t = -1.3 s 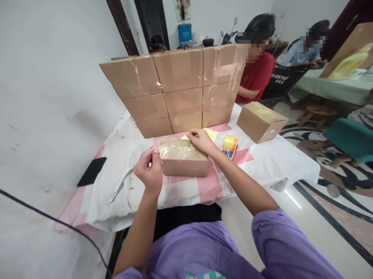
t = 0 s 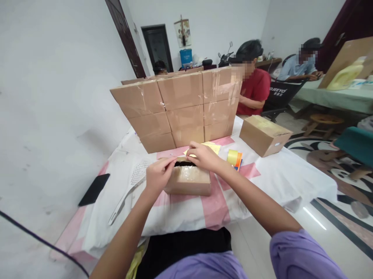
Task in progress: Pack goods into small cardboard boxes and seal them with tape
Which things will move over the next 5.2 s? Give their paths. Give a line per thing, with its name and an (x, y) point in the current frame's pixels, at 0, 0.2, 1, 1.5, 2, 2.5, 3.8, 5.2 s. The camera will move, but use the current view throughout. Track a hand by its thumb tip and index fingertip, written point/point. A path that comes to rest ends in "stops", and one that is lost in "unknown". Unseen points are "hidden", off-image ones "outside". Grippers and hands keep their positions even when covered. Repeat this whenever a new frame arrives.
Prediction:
strip of clear tape: (181, 157) (181, 150) (179, 130) (182, 149) (178, 162) (183, 151) (178, 149) (186, 166)
left hand: (174, 162)/(178, 159) (175, 150)/(178, 149) (171, 127)/(175, 126) (177, 149)/(181, 149) (175, 159)/(178, 158) (176, 147)/(178, 146) (165, 148)/(167, 148) (177, 173)/(183, 174)
right hand: (187, 156)/(188, 159) (187, 152)/(186, 155) (193, 151)/(193, 145) (186, 151)/(184, 153) (183, 160)/(185, 159) (184, 155)/(186, 155) (186, 153)/(192, 152) (194, 162)/(198, 156)

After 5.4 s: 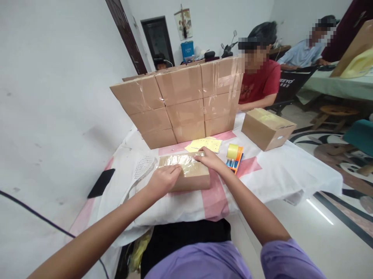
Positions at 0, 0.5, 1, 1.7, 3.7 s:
small taped cardboard box: (185, 170) (184, 171) (183, 172) (183, 171) (233, 166)
left hand: (177, 171)/(183, 171) (173, 166)/(176, 169) (169, 144)/(169, 148) (177, 176)/(182, 175) (213, 161)/(211, 151)
right hand: (194, 156)/(197, 153) (194, 156)/(198, 154) (193, 156)/(198, 154) (194, 157)/(198, 154) (253, 202)/(291, 168)

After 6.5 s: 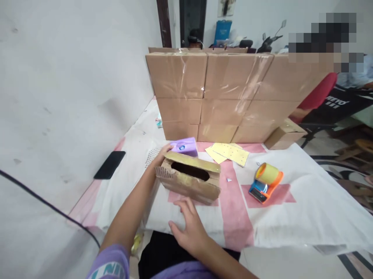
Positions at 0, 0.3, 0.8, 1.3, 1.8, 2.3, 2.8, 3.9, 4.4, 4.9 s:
small cardboard box with torn patch: (188, 177) (188, 177) (191, 181) (194, 190) (192, 182) (189, 176) (190, 171) (199, 162) (199, 165) (199, 167)
purple tissue pack: (184, 147) (166, 135) (207, 144) (217, 163) (202, 167) (183, 169) (188, 170) hidden hidden hidden
left hand: (176, 143)/(177, 144) (151, 137)/(155, 129) (174, 179)/(172, 167) (178, 189)/(182, 182) (177, 170)/(174, 170) (158, 165)/(167, 163) (161, 168)/(159, 155) unknown
right hand: (172, 227)/(172, 210) (238, 181)/(242, 171) (212, 150)/(215, 135) (227, 156)/(221, 148) (210, 160)/(211, 155) (187, 162)/(195, 163) (196, 171)/(193, 165) (219, 163)/(226, 145) (244, 177)/(251, 164) (269, 181)/(267, 182)

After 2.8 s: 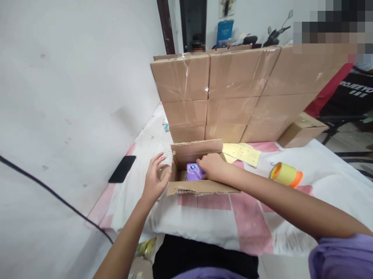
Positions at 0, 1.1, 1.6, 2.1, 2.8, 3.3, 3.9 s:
small cardboard box with torn patch: (198, 172) (208, 163) (209, 166) (210, 169) (218, 181) stops
orange and blue tape dispenser: (286, 177) (286, 177) (286, 177) (288, 188) (285, 233) (278, 232) (286, 229)
right hand: (204, 173)/(201, 166) (228, 163)/(234, 144) (257, 177)/(263, 163) (285, 181)/(283, 183) (300, 226)/(275, 195) (305, 227)/(275, 200) (300, 223)/(275, 219)

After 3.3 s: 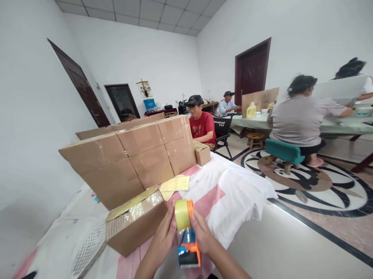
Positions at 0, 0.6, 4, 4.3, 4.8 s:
orange and blue tape dispenser: (186, 231) (190, 224) (226, 195) (205, 192) (205, 190)
left hand: (174, 221)/(174, 203) (188, 233)/(189, 241) unknown
right hand: (192, 214)/(182, 208) (195, 214)/(189, 223) (238, 184)/(230, 186) (208, 177)/(206, 184) (139, 213)/(140, 213)

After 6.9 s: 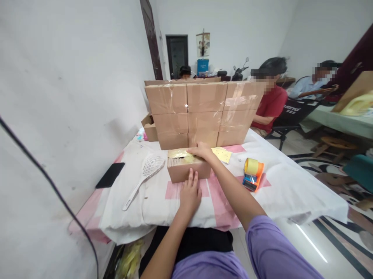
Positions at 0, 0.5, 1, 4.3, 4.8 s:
small white label sticker: (217, 175) (217, 175) (215, 173) (216, 166) (215, 168)
left hand: (197, 188)/(196, 172) (197, 187)/(197, 175) (196, 186)/(198, 180) unknown
right hand: (186, 149)/(194, 148) (214, 144)/(212, 143) (218, 175)/(215, 175) (215, 160)/(217, 167) (214, 164)/(216, 166)

